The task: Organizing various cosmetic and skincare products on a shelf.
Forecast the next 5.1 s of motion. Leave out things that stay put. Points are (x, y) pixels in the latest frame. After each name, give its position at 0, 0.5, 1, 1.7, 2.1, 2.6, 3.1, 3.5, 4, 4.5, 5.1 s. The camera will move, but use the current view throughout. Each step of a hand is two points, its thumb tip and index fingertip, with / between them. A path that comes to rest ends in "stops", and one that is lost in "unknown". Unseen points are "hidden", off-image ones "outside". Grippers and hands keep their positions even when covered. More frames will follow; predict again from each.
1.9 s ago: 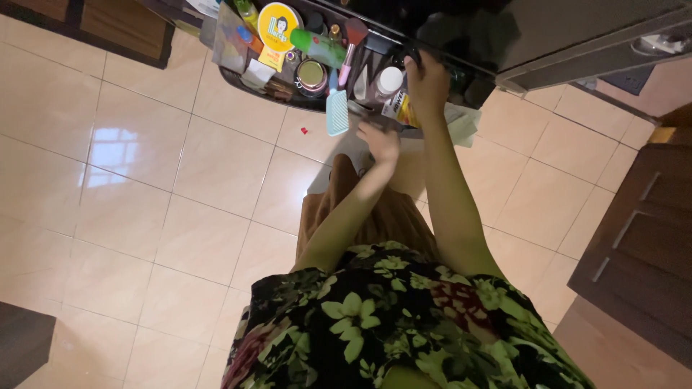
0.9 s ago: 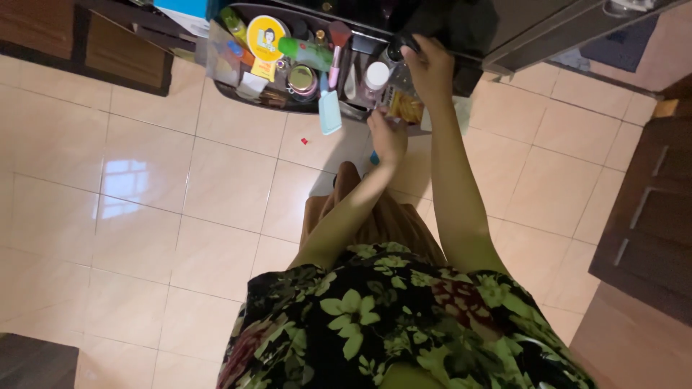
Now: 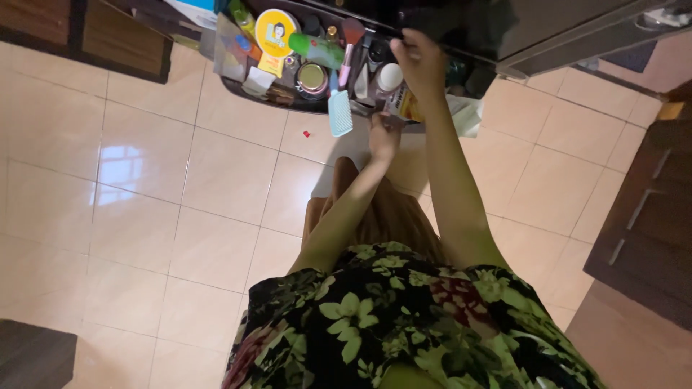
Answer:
white paper packets with a drawing: (464, 116) (464, 116) (409, 96) (418, 96) (414, 94) (412, 95) (413, 87) (403, 109) (410, 121) (408, 125) (405, 127)
bunch of blister packs and yellow battery card: (403, 102) (403, 102) (403, 102) (403, 102) (403, 102) (403, 102) (403, 102) (403, 102) (365, 71) (367, 66) (365, 63)
left hand: (400, 120)/(388, 113) (398, 126)/(384, 115) (391, 110)/(371, 104) (370, 90)/(363, 87) (376, 91)/(366, 91) (391, 110)/(392, 107) (369, 89)/(362, 91) (367, 90)/(358, 95) (378, 95)/(376, 94) (373, 92)/(376, 89) (373, 83)/(375, 82)
right hand: (392, 43)/(403, 31) (442, 99)/(470, 89) (412, 99)/(428, 88) (422, 99)/(426, 91) (416, 97)/(426, 92) (419, 97)/(427, 91) (431, 90)/(429, 79) (428, 79)/(421, 80) (398, 85)/(399, 60) (386, 96)/(387, 57) (387, 90)/(387, 57)

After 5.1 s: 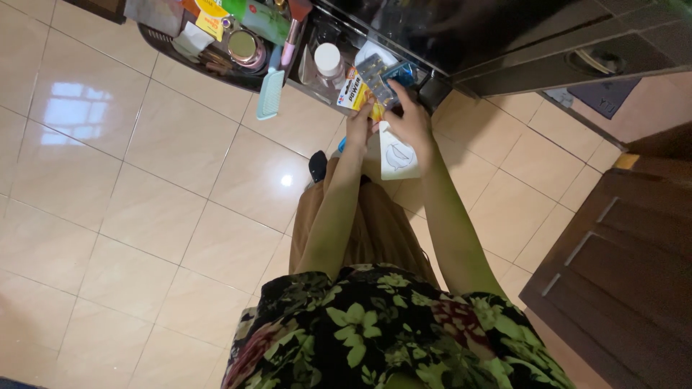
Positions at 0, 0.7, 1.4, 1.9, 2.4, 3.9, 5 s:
white paper packets with a drawing: (398, 152) (387, 155) (387, 157) (379, 161) (379, 165) (406, 181) (420, 211)
bunch of blister packs and yellow battery card: (371, 85) (372, 91) (373, 95) (361, 96) (345, 102) (353, 138) (369, 157)
flat white plastic case: (374, 54) (374, 54) (374, 54) (374, 54) (374, 54) (357, 132) (375, 255)
left hand: (371, 99)/(373, 97) (380, 97)/(375, 94) (379, 103)/(375, 98) (370, 99)/(363, 94) (353, 105)/(349, 105) (367, 142)/(361, 134) (375, 148)/(358, 122)
right hand: (385, 111)/(391, 78) (380, 103)/(389, 87) (395, 106)/(391, 97) (382, 110)/(375, 101) (365, 112)/(362, 102) (398, 133)/(398, 134) (415, 147)/(418, 129)

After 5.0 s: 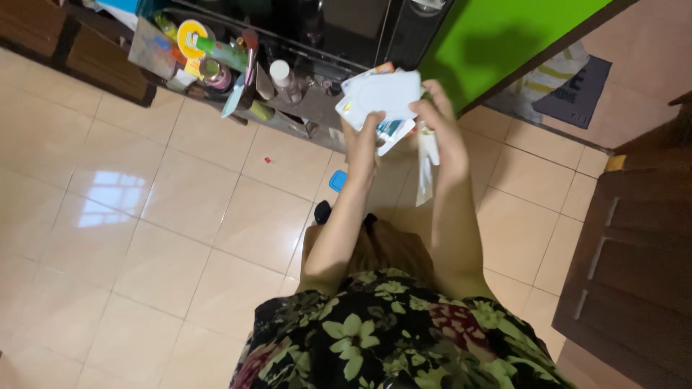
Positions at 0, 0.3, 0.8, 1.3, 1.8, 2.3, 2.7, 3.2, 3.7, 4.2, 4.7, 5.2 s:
white paper packets with a drawing: (426, 164) (447, 172) (450, 175) (456, 176) (445, 171) (441, 178) (440, 180) (490, 173) (470, 104) (377, 38) (364, 57) (379, 75)
bunch of blister packs and yellow battery card: (373, 111) (399, 130) (404, 140) (403, 142) (396, 138) (397, 142) (393, 133) (460, 114) (422, 71) outside (300, 11) (306, 22)
flat white plastic case: (388, 96) (408, 129) (415, 149) (413, 152) (408, 149) (412, 155) (409, 147) (505, 112) (473, 49) outside outside hidden
left hand: (377, 112)/(359, 94) (406, 121)/(387, 100) (410, 125)/(397, 106) (409, 118)/(396, 96) (405, 114)/(393, 89) (410, 117)/(388, 86) (410, 113)/(384, 77) (394, 108)/(363, 68) (355, 72)/(327, 46) (343, 26)/outside (326, 28)/(307, 0) (329, 56)/(323, 56)
right hand: (414, 102)/(415, 87) (433, 112)/(423, 98) (431, 121)/(419, 101) (429, 121)/(418, 99) (424, 115)/(416, 92) (426, 117)/(424, 87) (429, 114)/(426, 94) (489, 96)/(476, 74) (492, 14)/outside outside outside (330, 4)/(333, 4)

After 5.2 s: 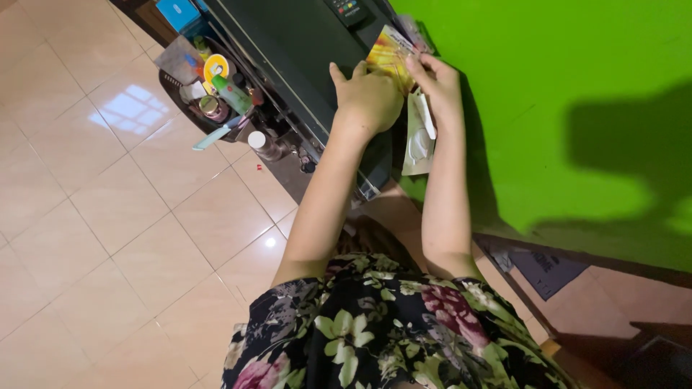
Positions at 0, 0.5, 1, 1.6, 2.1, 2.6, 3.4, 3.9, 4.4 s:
white paper packets with a drawing: (418, 132) (419, 136) (410, 139) (481, 174) (372, 165) (328, 117) (337, 142) (343, 139) (356, 133)
bunch of blister packs and yellow battery card: (394, 56) (399, 56) outside stops
left hand: (390, 95)/(383, 93) (393, 87)/(383, 81) (393, 79)/(380, 53) (488, 184)/(483, 135) (391, 129)/(400, 100) (354, 105)/(357, 89) (348, 150)/(344, 156) (359, 152)/(352, 150) (372, 152)/(373, 155)
right hand: (409, 59)/(409, 61) (415, 59)/(422, 57) (428, 57)/(441, 45) (556, 76)/(554, 69) (433, 97)/(444, 67) (365, 104)/(375, 88) (356, 144)/(358, 137) (361, 148)/(371, 136) (375, 150)/(382, 145)

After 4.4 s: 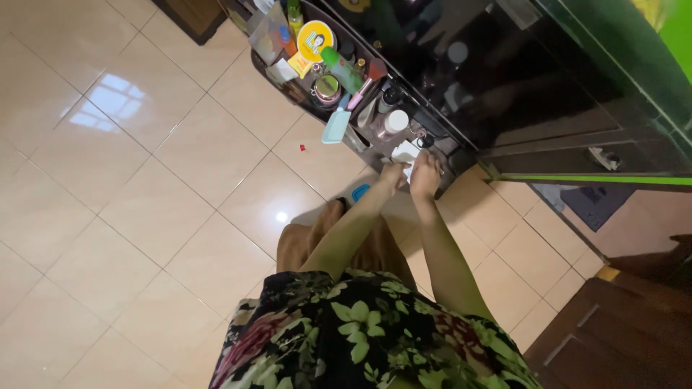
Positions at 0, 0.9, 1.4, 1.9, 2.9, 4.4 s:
white paper packets with a drawing: (407, 157) (517, 229) stops
white cotton pad: (281, 71) (281, 71) (281, 71) (281, 71) (379, 118) (562, 176)
left hand: (410, 161)/(410, 163) (428, 152)/(424, 144) (360, 129)/(362, 142) (340, 121)/(342, 126) (349, 123)/(346, 117) (431, 167)/(425, 138)
right hand: (414, 158)/(420, 153) (418, 128)/(432, 121) (391, 116)/(390, 120) (406, 107)/(409, 105) (375, 114)/(372, 111) (490, 136)/(490, 128)

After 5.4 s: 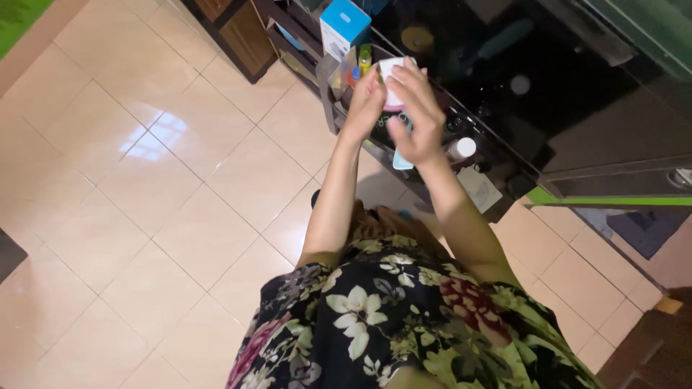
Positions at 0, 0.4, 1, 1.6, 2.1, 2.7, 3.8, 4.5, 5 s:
white cotton pad: (394, 80) (401, 68) (426, 51) (407, 70) (412, 70) (431, 130) (518, 166) (507, 130) (428, 180)
pink jar with gold lid: (389, 95) (390, 71) (403, 62) (385, 74) (399, 80) (427, 102) (502, 166) (509, 187) (509, 187)
left hand: (389, 92)/(402, 73) (380, 60)/(396, 58) (384, 51)/(391, 29) (359, 51)/(380, 33) (387, 68)/(399, 54) (424, 101)/(430, 79) (499, 177)/(497, 152) (470, 134)/(463, 137) (399, 128)/(384, 105)
right hand: (391, 114)/(390, 79) (390, 119)/(411, 64) (427, 70)/(426, 42) (399, 95)/(404, 64) (421, 90)/(419, 57) (454, 128)/(428, 140) (515, 169)/(510, 165) (516, 125)/(507, 133) (416, 167)/(411, 141)

